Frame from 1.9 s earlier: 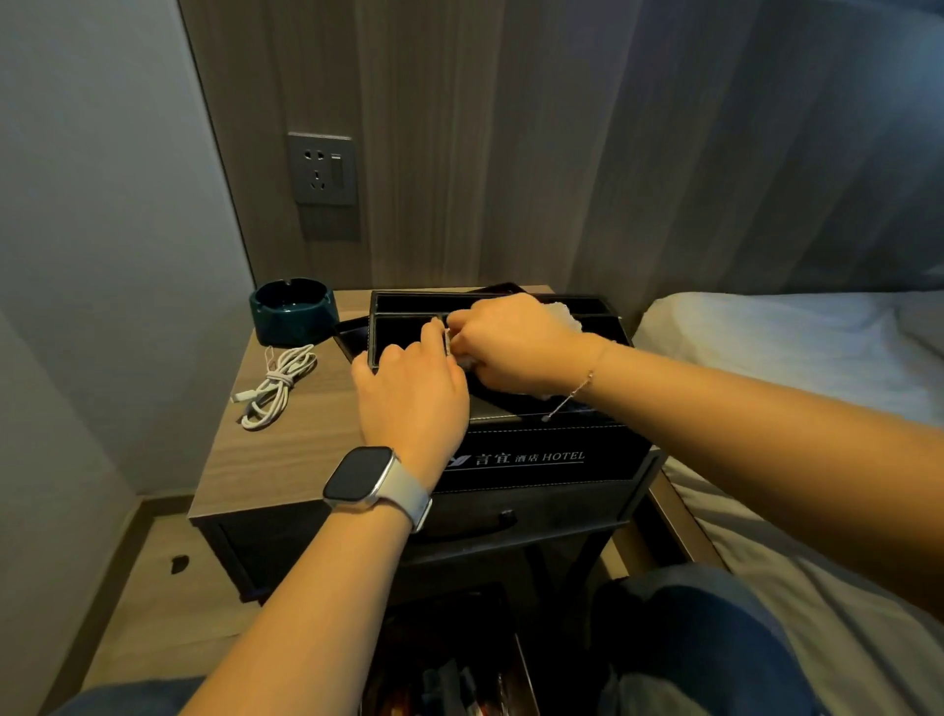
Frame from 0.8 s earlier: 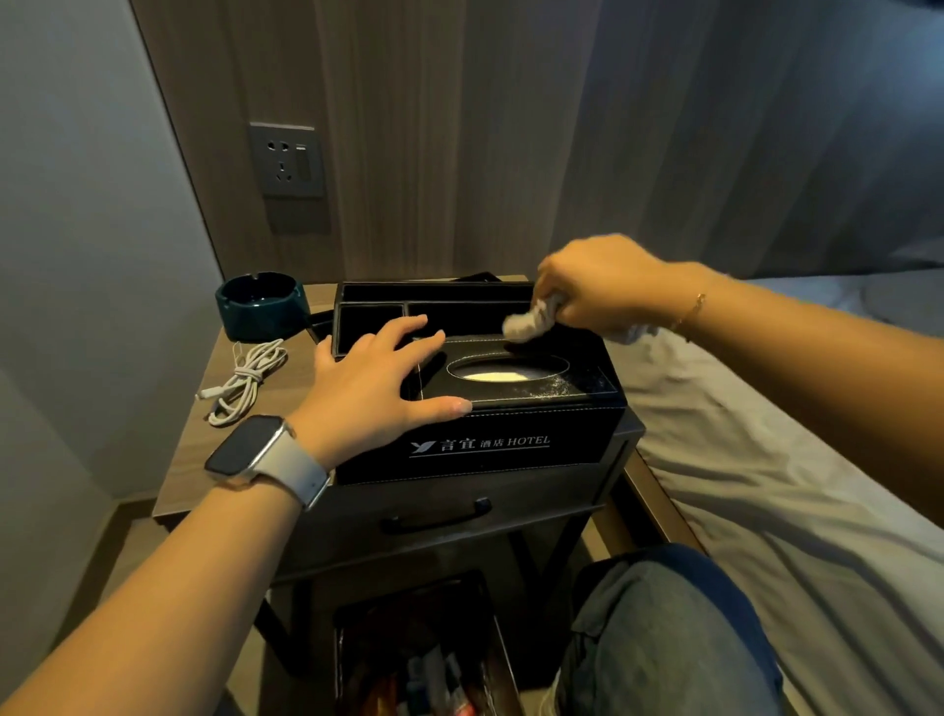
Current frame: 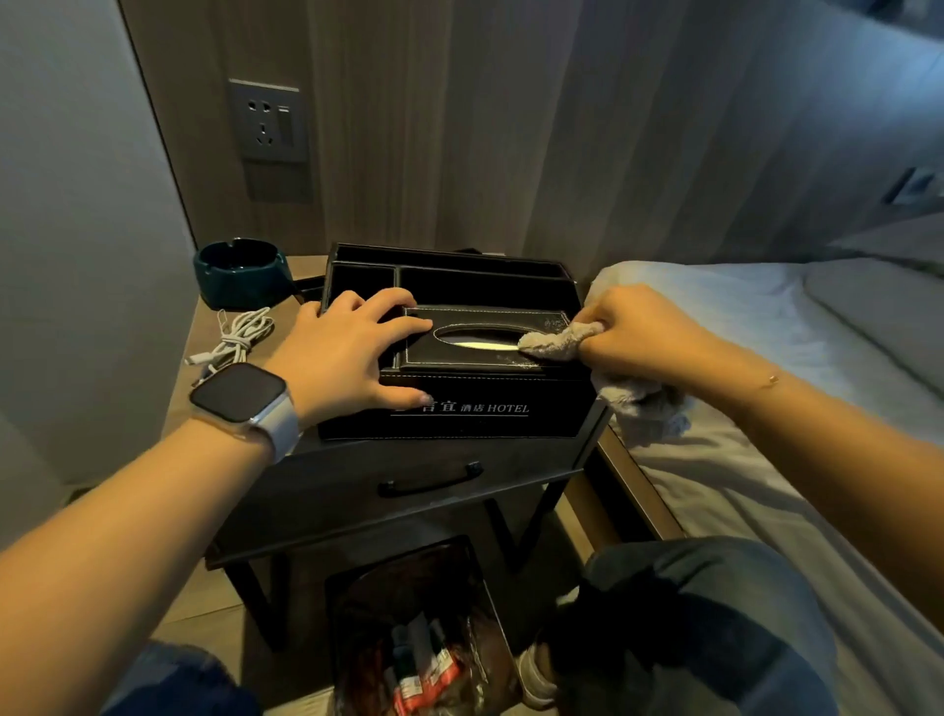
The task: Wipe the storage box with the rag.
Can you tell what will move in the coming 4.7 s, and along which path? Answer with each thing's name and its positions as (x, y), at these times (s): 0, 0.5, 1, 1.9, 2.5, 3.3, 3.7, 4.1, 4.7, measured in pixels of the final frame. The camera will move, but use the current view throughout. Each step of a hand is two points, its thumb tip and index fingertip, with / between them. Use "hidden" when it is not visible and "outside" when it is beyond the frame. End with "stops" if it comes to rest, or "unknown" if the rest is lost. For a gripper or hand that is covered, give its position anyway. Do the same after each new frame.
black leather storage box: (454, 343) (457, 344) (452, 346) (451, 344) (454, 343) (451, 341) (458, 342) (462, 342) (474, 340)
grey fluffy rag: (612, 376) (533, 322) (603, 396) (568, 392) (591, 349) (525, 358) (522, 392) (491, 493) (501, 400)
left hand: (436, 397)/(432, 316) (426, 393)/(422, 318) (427, 394)/(423, 318) (431, 398)/(425, 319) (432, 394)/(423, 317) (415, 412)/(423, 317) (419, 410)/(423, 317) (428, 411)/(427, 316) (454, 361)/(441, 323)
right hand: (574, 346)/(587, 366) (529, 301)/(552, 311) (590, 361)/(544, 338) (567, 345)/(547, 352) (551, 319)/(563, 339) (531, 365)/(511, 318) (542, 400)/(518, 354) (502, 508)/(484, 462) (492, 388)/(495, 383)

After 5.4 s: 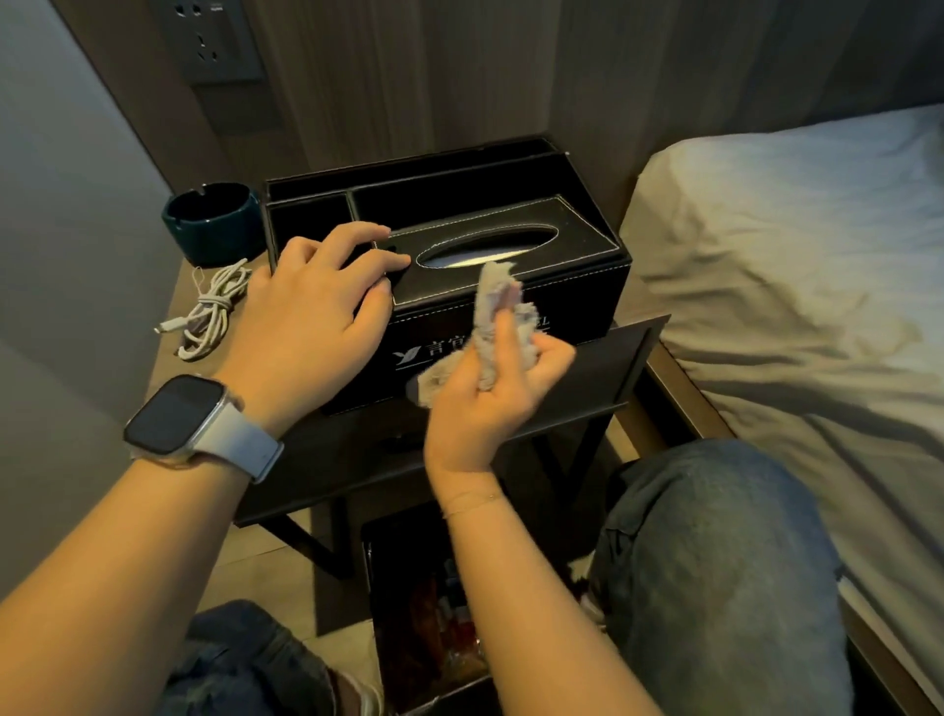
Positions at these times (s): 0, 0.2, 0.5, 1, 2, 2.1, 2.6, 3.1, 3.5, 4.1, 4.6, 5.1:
black leather storage box: (445, 266) (444, 264) (439, 268) (432, 267) (433, 257) (432, 257) (425, 277) (433, 258) (435, 260) (433, 256) (434, 258) (423, 262)
grey fluffy rag: (487, 334) (389, 394) (618, 296) (516, 321) (332, 346) (371, 374) (388, 192) (407, 303) (418, 299) (523, 214) (594, 202) (580, 231)
left hand: (385, 277)/(410, 257) (382, 273)/(407, 254) (381, 274)/(405, 253) (243, 233)/(227, 203) (276, 240)/(269, 211) (275, 239)/(269, 212) (263, 224)/(253, 208) (264, 224)/(259, 204) (263, 223)/(262, 204) (393, 239)/(380, 242) (392, 248)/(376, 248) (394, 248)/(376, 253)
right hand: (490, 332)/(504, 297) (388, 401)/(381, 368) (620, 299)/(635, 268) (511, 317)/(550, 273) (345, 360)/(298, 329) (367, 391)/(338, 372) (363, 152)/(359, 169) (394, 281)/(370, 296) (414, 294)/(423, 300) (547, 208)/(547, 214) (557, 176)/(566, 189) (559, 189)/(537, 200)

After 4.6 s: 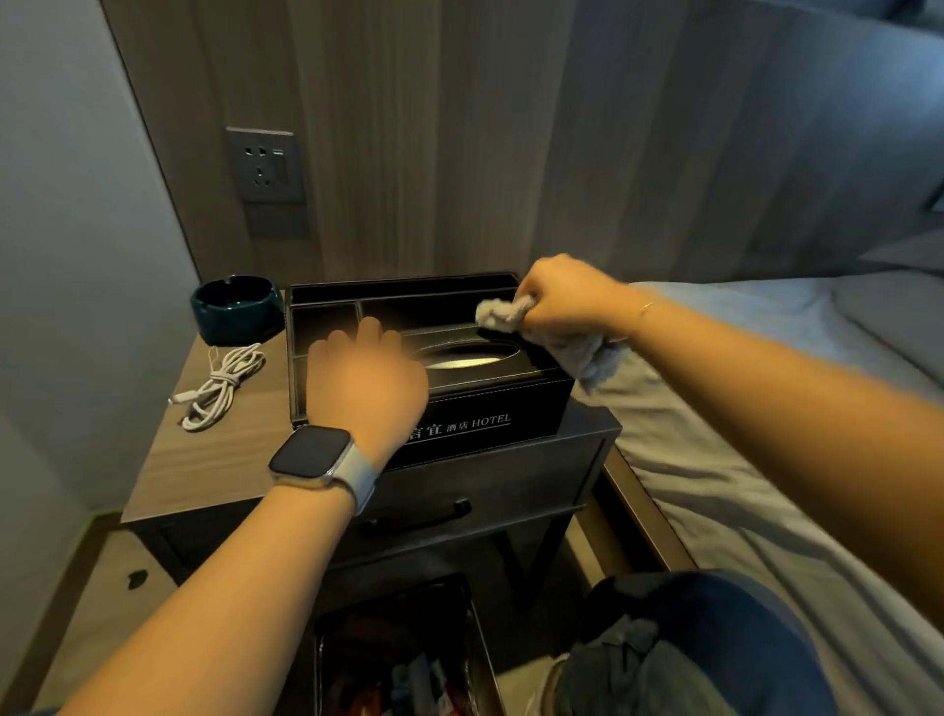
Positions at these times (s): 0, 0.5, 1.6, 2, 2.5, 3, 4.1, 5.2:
black leather storage box: (431, 366) (422, 369) (425, 367) (423, 369) (426, 372) (436, 380) (423, 368) (447, 390)
grey fluffy rag: (561, 337) (549, 359) (509, 319) (461, 322) (460, 357) (640, 389) (615, 429) (470, 522)
left hand: (400, 357)/(382, 352) (401, 358)/(382, 356) (366, 365)/(355, 334) (346, 377)/(353, 362) (347, 378)/(348, 362) (350, 347)/(352, 333) (564, 326)/(534, 323) (400, 389)/(438, 352)
right hand: (533, 314)/(540, 325) (534, 327)/(517, 332) (481, 273)/(499, 292) (377, 331)/(385, 338) (443, 353)/(440, 364) (640, 344)/(633, 335) (621, 393)/(620, 386) (479, 540)/(472, 491)

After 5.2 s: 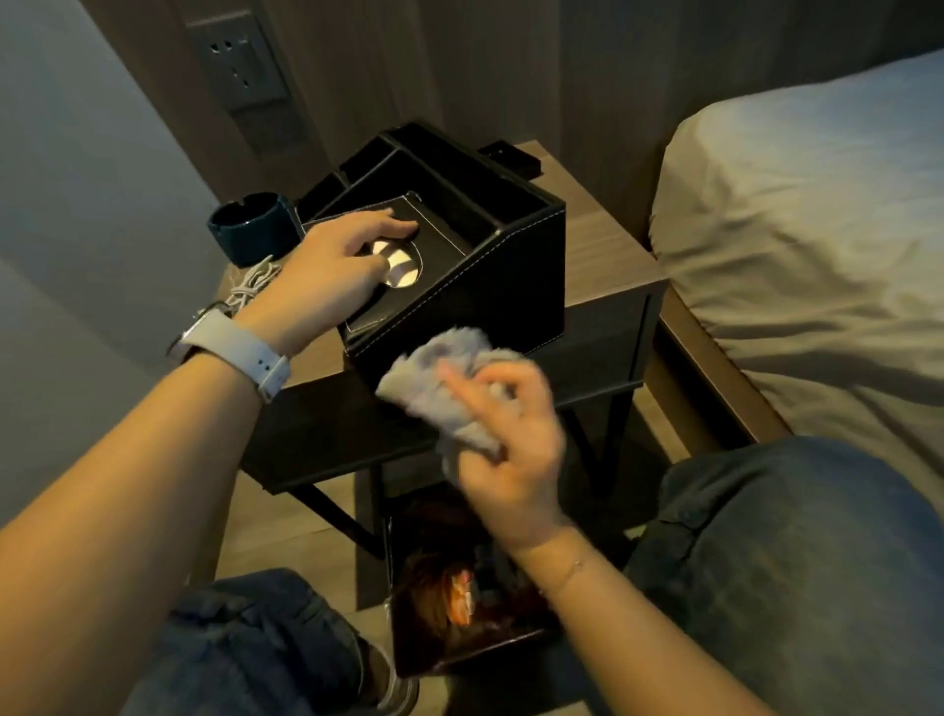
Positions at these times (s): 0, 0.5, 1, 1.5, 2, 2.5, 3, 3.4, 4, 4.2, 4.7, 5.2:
black leather storage box: (435, 258) (424, 262) (377, 268) (399, 267) (400, 278) (398, 281) (408, 287) (400, 282) (391, 283) (398, 276) (391, 275) (400, 281)
grey fluffy rag: (450, 387) (505, 325) (557, 242) (458, 135) (508, 290) (541, 178) (406, 143) (471, 234) (578, 192) (561, 160) (505, 238) (494, 195)
left hand: (379, 263)/(417, 216) (370, 254)/(414, 212) (329, 274)/(385, 235) (411, 166)/(392, 144) (410, 169)/(391, 148) (382, 203)/(378, 161) (376, 200)/(371, 155) (370, 210)/(372, 162) (378, 171)/(377, 148) (446, 158)/(417, 138) (418, 170)/(407, 137) (421, 176)/(413, 145)
right hand: (465, 405)/(447, 353) (516, 359)/(509, 292) (562, 214)/(554, 184) (431, 121)/(432, 131) (468, 262)/(467, 278) (472, 137)/(476, 161) (410, 145)/(407, 136) (402, 228)/(426, 221) (538, 155)/(521, 141) (552, 119)/(545, 119) (498, 295)/(476, 258) (491, 208)/(482, 211)

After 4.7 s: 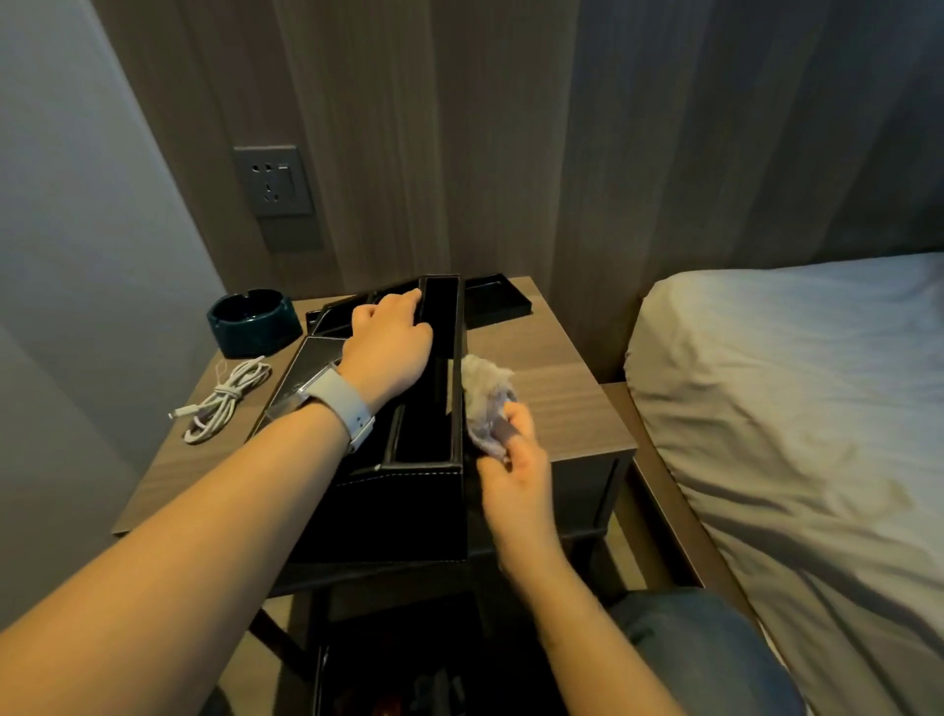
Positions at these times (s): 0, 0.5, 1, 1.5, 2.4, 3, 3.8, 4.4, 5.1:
black leather storage box: (376, 413) (383, 417) (385, 419) (350, 439) (361, 448) (403, 412) (436, 406) (454, 383) (475, 386)
grey fluffy rag: (488, 402) (482, 338) (483, 605) (458, 683) (205, 429) (90, 406) (315, 295) (253, 387) (269, 434)
left hand: (418, 319)/(413, 284) (420, 324)/(418, 290) (417, 329)/(412, 292) (282, 398)/(297, 367) (216, 419)/(240, 388) (69, 357)/(85, 363) (341, 300)/(349, 292) (270, 367)/(288, 362) (286, 403)/(304, 415)
right hand: (475, 451)/(459, 418) (480, 349)/(472, 347) (513, 559)/(508, 572) (485, 610)/(446, 611) (220, 370)/(249, 345) (325, 467)/(288, 364) (346, 421)/(393, 314) (445, 288)/(452, 262) (463, 307)/(467, 306)

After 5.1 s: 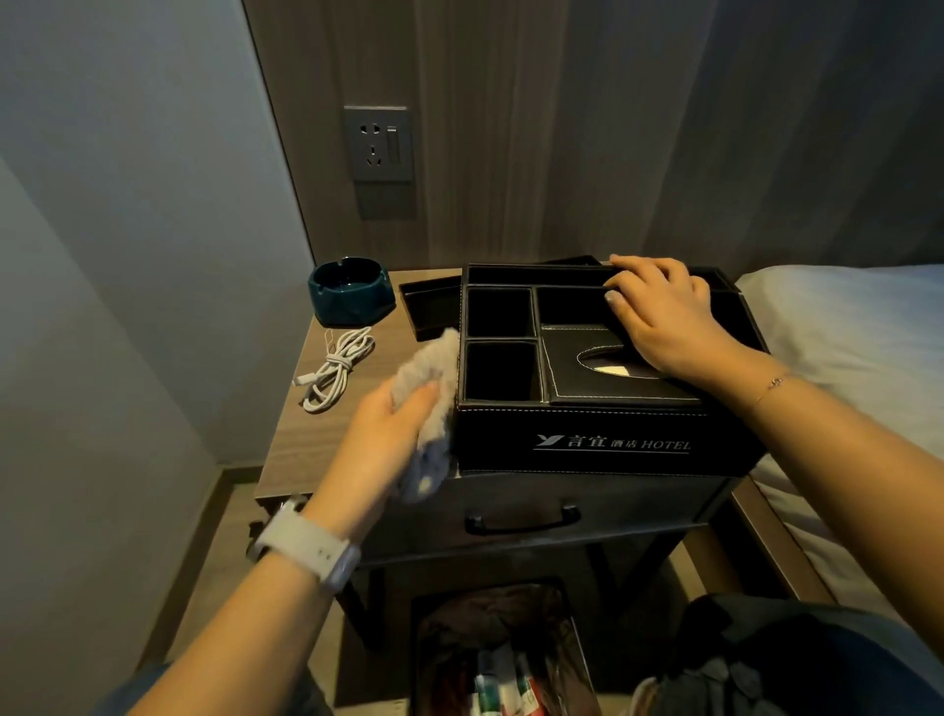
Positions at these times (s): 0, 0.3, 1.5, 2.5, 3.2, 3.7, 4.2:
black leather storage box: (605, 372) (601, 368) (605, 371) (601, 370) (619, 376) (624, 378) (660, 366)
grey fluffy rag: (428, 410) (444, 307) (434, 336) (564, 359) (402, 400) (354, 423) (354, 423)
left hand: (434, 379)/(450, 392) (460, 307)/(467, 282) (438, 312)/(446, 313) (556, 390)/(548, 396) (417, 399)/(395, 383) (482, 349)/(467, 327) (522, 323)/(534, 313)
right hand: (609, 290)/(601, 289) (606, 285)/(605, 289) (605, 279)/(606, 288) (640, 303)/(597, 272) (564, 390)/(535, 359) (770, 341)/(781, 302) (778, 325)/(742, 337)

